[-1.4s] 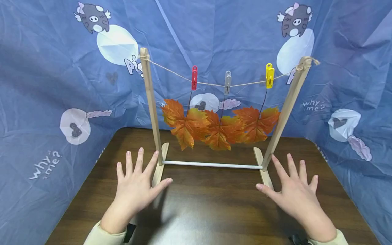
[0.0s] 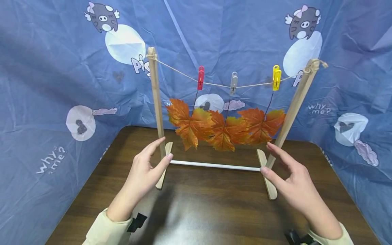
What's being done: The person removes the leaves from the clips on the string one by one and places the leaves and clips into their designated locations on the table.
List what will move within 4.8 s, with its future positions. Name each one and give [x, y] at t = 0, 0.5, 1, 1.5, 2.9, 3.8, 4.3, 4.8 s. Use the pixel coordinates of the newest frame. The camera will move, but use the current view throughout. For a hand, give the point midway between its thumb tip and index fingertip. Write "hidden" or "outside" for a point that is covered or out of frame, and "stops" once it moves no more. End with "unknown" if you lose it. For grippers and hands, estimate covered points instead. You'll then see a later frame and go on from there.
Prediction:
left hand: [168, 145] [170, 140] [172, 134] [174, 126] [181, 106] [188, 98] [193, 97] [196, 99]
right hand: [258, 154] [252, 145] [244, 136] [236, 123] [218, 83] [207, 66] [199, 70] [197, 75]

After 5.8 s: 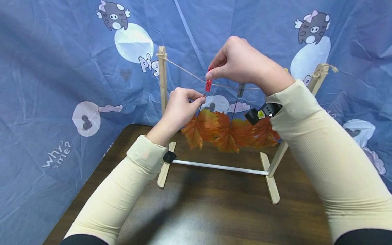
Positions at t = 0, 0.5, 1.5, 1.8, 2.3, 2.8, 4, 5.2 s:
red clothespin: [209, 81] [210, 72] [228, 64] [236, 74] [247, 95] [252, 119] [249, 157] [249, 178]
orange maple leaf: [197, 126] [196, 129] [192, 144] [190, 150] [188, 160] [186, 169] [182, 188] [180, 204]
left hand: [203, 100] [201, 102] [196, 116] [195, 122] [193, 131] [192, 139] [191, 157] [193, 168]
right hand: [205, 79] [208, 68] [229, 61] [237, 72] [245, 96] [249, 121] [245, 157] [247, 177]

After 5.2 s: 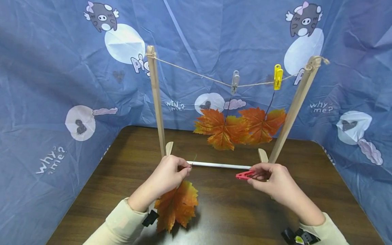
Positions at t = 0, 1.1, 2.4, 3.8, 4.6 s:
red clothespin: [246, 175] [245, 186] [245, 188] stops
orange maple leaf: [177, 204] [178, 221] [181, 226] [181, 225] [177, 220]
left hand: [189, 168] [191, 184] [193, 192] [193, 187] [195, 175]
right hand: [244, 174] [243, 185] [243, 187] [245, 185] [243, 177]

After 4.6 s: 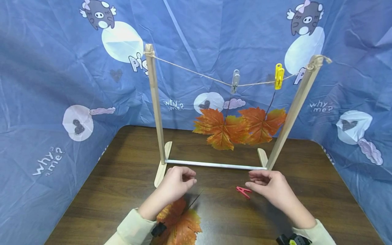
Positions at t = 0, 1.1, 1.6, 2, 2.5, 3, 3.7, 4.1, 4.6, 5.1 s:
left hand: [194, 176] [195, 159] [199, 149] [202, 140] [205, 130] [208, 116] [214, 103] [217, 98] [225, 98] [229, 102]
right hand: [243, 177] [245, 163] [246, 153] [246, 140] [247, 121] [243, 97] [239, 78] [235, 74] [230, 72] [231, 76]

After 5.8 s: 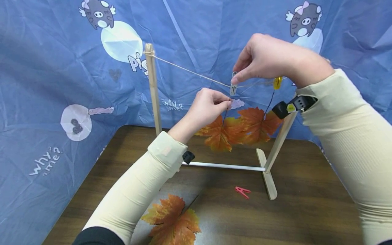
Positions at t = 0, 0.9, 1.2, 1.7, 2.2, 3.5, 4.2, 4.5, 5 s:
gray clothespin: [234, 84] [240, 68] [243, 67] [251, 66] [254, 75] [257, 127] [248, 155] [245, 162] [243, 173]
orange maple leaf: [220, 132] [216, 135] [214, 140] [206, 145] [198, 151] [185, 170] [178, 183] [176, 191] [172, 203]
left hand: [228, 105] [222, 110] [219, 113] [212, 118] [205, 123] [192, 139] [189, 149] [187, 154] [186, 163]
right hand: [229, 81] [237, 63] [242, 62] [251, 64] [253, 77] [256, 128] [246, 153] [245, 160] [241, 171]

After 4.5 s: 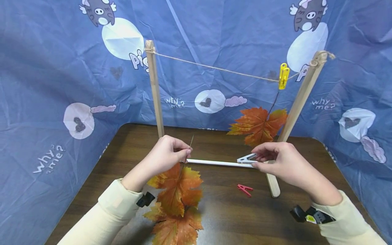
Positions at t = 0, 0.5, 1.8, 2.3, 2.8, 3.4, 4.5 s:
gray clothespin: [247, 160] [246, 171] [241, 195] [241, 198] stops
orange maple leaf: [178, 189] [174, 201] [177, 217] stops
left hand: [189, 151] [188, 161] [189, 181] [188, 183] [188, 183] [187, 182] [200, 161]
right hand: [247, 158] [243, 168] [241, 193] [242, 197] [241, 198] [240, 197] [250, 162]

